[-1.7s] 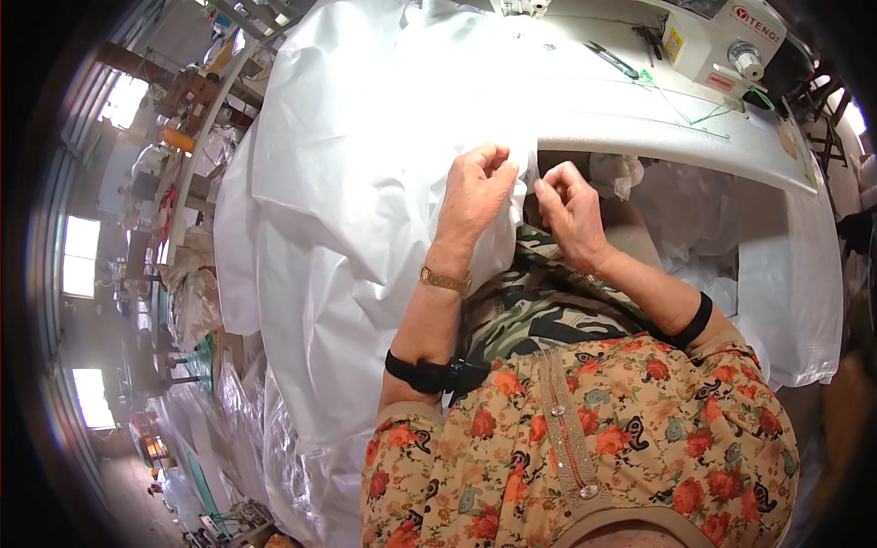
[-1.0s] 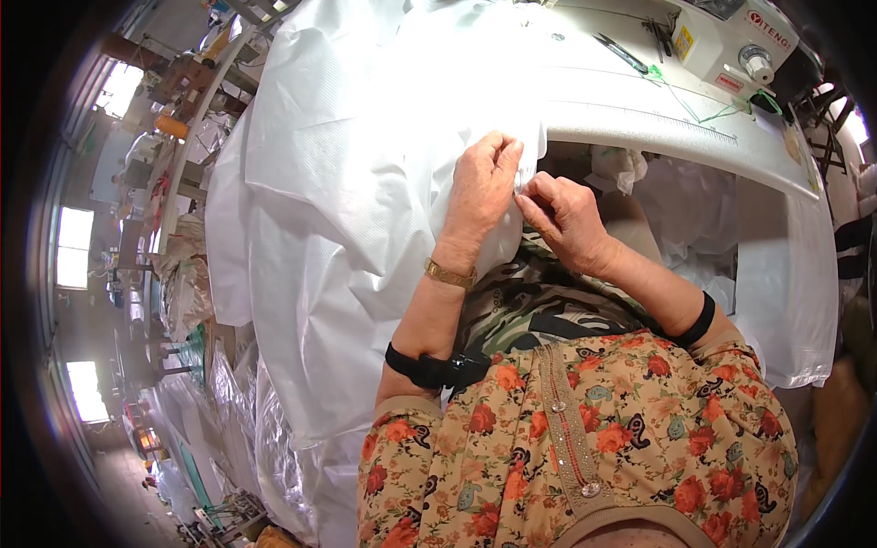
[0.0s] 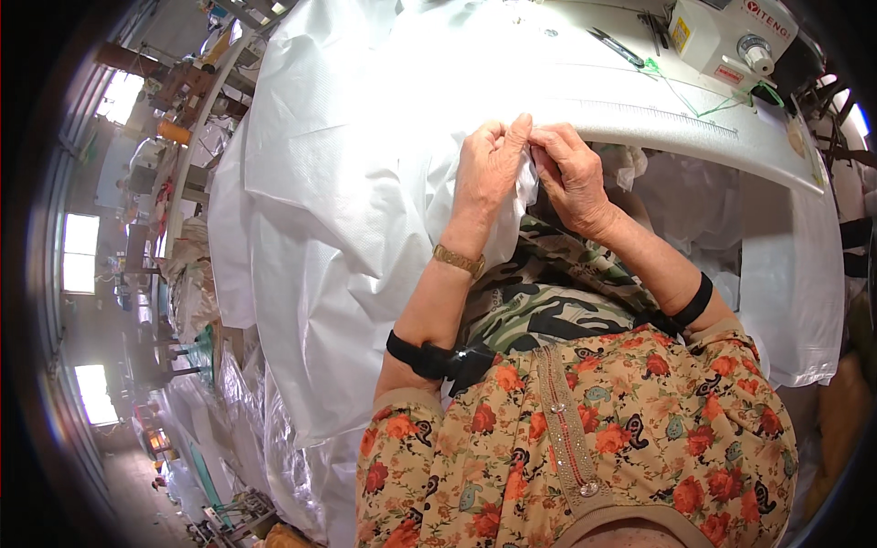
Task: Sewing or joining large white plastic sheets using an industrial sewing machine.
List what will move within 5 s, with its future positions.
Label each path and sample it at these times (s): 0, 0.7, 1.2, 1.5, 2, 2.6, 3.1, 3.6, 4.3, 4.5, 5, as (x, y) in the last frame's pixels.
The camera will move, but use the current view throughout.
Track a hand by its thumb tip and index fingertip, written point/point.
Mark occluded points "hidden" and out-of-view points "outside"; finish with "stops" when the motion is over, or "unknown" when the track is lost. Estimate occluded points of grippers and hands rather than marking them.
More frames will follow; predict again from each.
large white plastic sheet: (370, 200) (363, 159) (360, 203) (363, 220) (364, 223) (365, 194) (367, 155) (363, 127) (361, 107) (361, 120) (355, 112)
left hand: (517, 133)/(518, 153) (508, 145)/(497, 146) (512, 157)/(509, 166) (519, 160)/(512, 170) (512, 158)/(498, 132) (514, 160)/(509, 143) (541, 159)/(533, 157) (526, 117)/(521, 124) (507, 83)/(506, 89) (515, 92)/(510, 99) (507, 70)/(502, 76)
right hand: (538, 152)/(529, 134) (454, 197)/(444, 184) (527, 139)/(515, 131) (527, 149)/(521, 139) (521, 147)/(523, 135) (512, 101)/(511, 66) (523, 85)/(539, 65) (524, 67)/(538, 52) (528, 55)/(521, 56) (537, 56)/(524, 56) (532, 60)/(519, 60)

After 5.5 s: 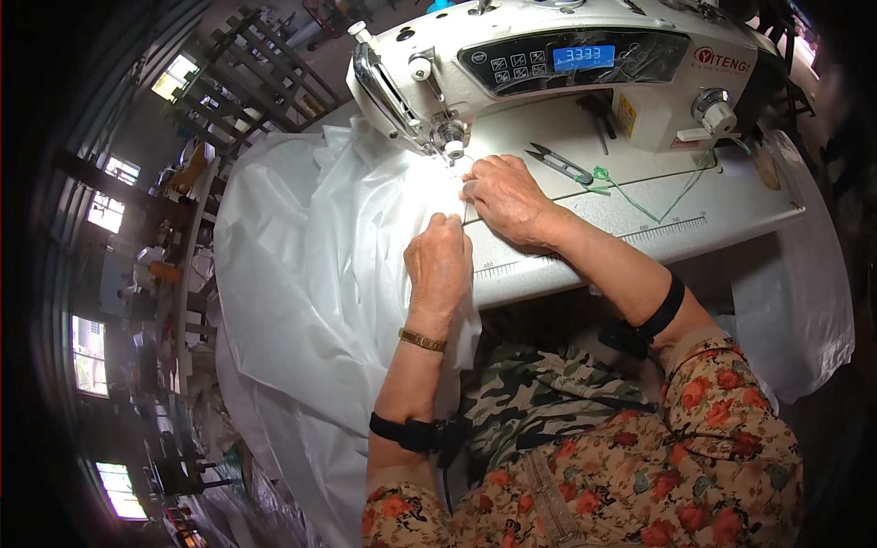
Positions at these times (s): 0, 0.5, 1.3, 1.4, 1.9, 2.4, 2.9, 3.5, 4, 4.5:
large white plastic sheet: (325, 290) (325, 298) (367, 260) (363, 261) (366, 271) (366, 268) (369, 334) (335, 365) (305, 337) (228, 329)
left hand: (458, 233)/(454, 237) (455, 215)/(451, 219) (346, 200)/(344, 190) (306, 226)/(299, 218) (323, 252)/(311, 259) (291, 306)/(283, 306) (272, 396)/(251, 388) (516, 448)/(514, 435) (404, 469)/(384, 465) (291, 507)/(272, 515)
right hand: (477, 198)/(466, 197) (471, 200)/(471, 197) (465, 207)/(470, 196) (463, 209)/(467, 195) (464, 209)/(454, 192) (475, 180)/(478, 180) (502, 235)/(513, 233) (419, 413)/(396, 398) (347, 445)/(336, 429) (425, 323)/(444, 291)

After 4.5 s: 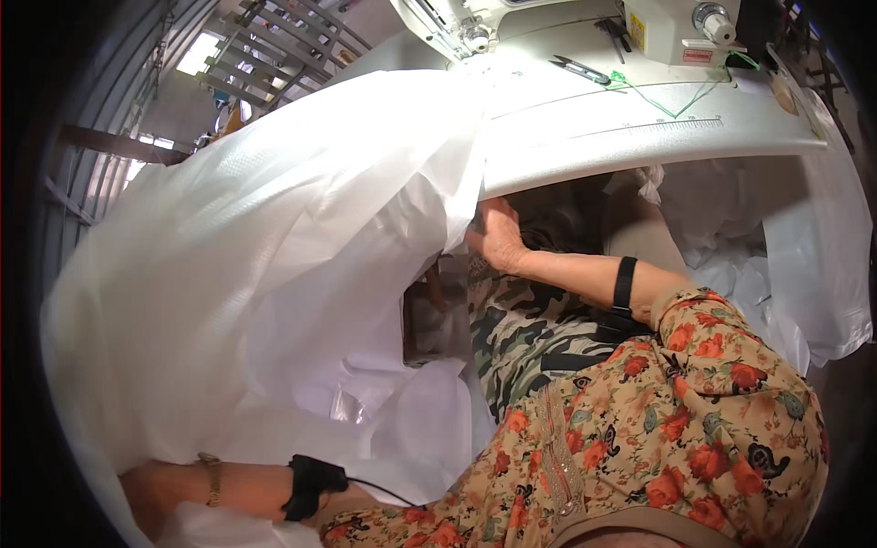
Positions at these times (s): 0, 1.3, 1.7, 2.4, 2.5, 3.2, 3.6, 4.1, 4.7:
large white plastic sheet: (267, 240) (394, 270) (409, 270) (403, 293) (396, 301) (401, 286) (406, 250) (406, 245) (405, 269)
left hand: (312, 427)/(293, 436) (455, 298)/(425, 285) (414, 301)/(410, 299) (355, 349)/(361, 365) (347, 357)/(358, 371) (306, 351)/(313, 364) (318, 351)/(320, 353) (341, 307)/(327, 299) (336, 198)/(351, 210)
right hand: (459, 231)/(479, 203) (535, 279)/(536, 285) (584, 285)/(577, 288) (562, 279)/(568, 272) (495, 280)/(498, 279) (479, 351)/(503, 361) (457, 271)/(451, 275) (447, 341)/(455, 340) (496, 87)/(496, 93)

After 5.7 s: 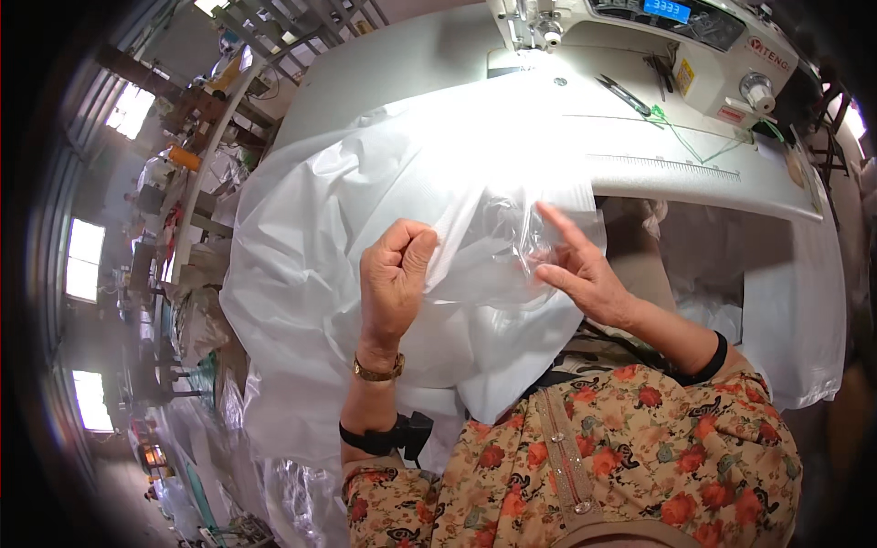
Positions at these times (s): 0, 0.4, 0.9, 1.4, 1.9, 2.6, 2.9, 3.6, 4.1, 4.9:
large white plastic sheet: (391, 267) (402, 261) (403, 257) (409, 264) (411, 263) (410, 263) (406, 265) (406, 267) (396, 265) (374, 268)
left hand: (434, 233)/(435, 247) (490, 263)/(475, 256) (481, 268)/(467, 256) (507, 262)/(499, 259) (513, 281)/(514, 277) (505, 261)/(503, 274) (506, 262)/(508, 270) (528, 274)/(525, 277) (504, 272)/(493, 280) (485, 282)/(482, 282)
right hand: (536, 268)/(531, 213) (567, 252)/(556, 255) (609, 197)/(586, 229) (571, 221)/(563, 235) (518, 304)/(534, 296) (601, 218)/(605, 212) (587, 226)/(586, 216) (537, 321)/(549, 316) (533, 292)/(535, 284) (524, 194)/(511, 178)

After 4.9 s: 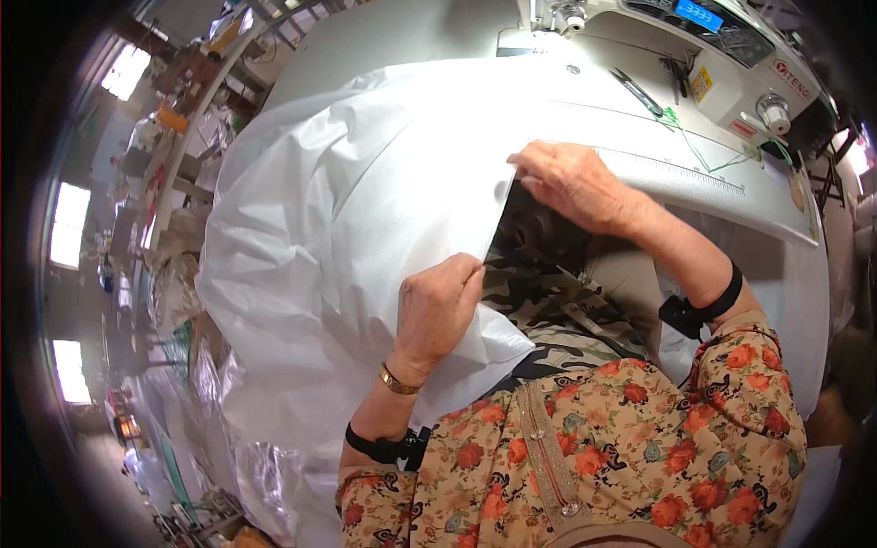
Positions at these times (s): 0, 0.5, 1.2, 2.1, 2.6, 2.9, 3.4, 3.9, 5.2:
large white plastic sheet: (359, 247) (368, 241) (371, 223) (364, 220) (363, 217) (362, 223) (362, 220) stops
left hand: (477, 269)/(473, 269) (520, 146)/(520, 142) (536, 98)/(537, 103) (534, 98)/(545, 98) (537, 98)/(540, 81) (528, 95)/(528, 78) (542, 103)/(537, 92) (535, 97)/(534, 85) (535, 82)/(530, 75)
right hand: (526, 180)/(514, 163) (538, 184)/(535, 174) (535, 187)/(537, 184) (545, 70)/(544, 69) (544, 74)/(547, 73) (551, 80)/(545, 72) (549, 88)/(551, 84) (547, 84)/(550, 83) (550, 85)/(546, 73)

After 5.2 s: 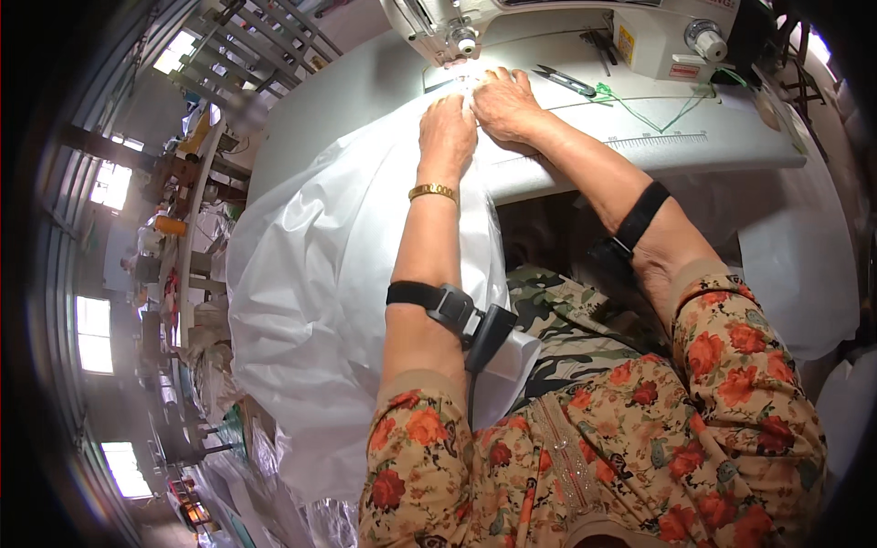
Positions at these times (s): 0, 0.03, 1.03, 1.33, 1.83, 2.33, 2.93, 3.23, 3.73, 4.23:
large white plastic sheet: (354, 281) (354, 281) (371, 305) (373, 310) (369, 313) (356, 313) (347, 336) (346, 337) (342, 333) (338, 331)
left hand: (466, 109)/(461, 102) (464, 107)/(460, 102) (502, 293)/(473, 289) (494, 294)/(476, 295) (489, 304)/(498, 303) (470, 300)/(472, 299) (459, 329)/(455, 295) (469, 317)/(449, 288) (450, 296)/(446, 297) (442, 301)/(442, 306)
right hand: (483, 104)/(477, 94) (483, 106)/(477, 95) (495, 316)/(499, 317) (499, 327)/(506, 324) (495, 349)/(501, 339) (492, 239)/(490, 228) (472, 230)/(454, 228) (473, 257)/(458, 250) (464, 245)/(469, 222) (457, 223)/(462, 201)

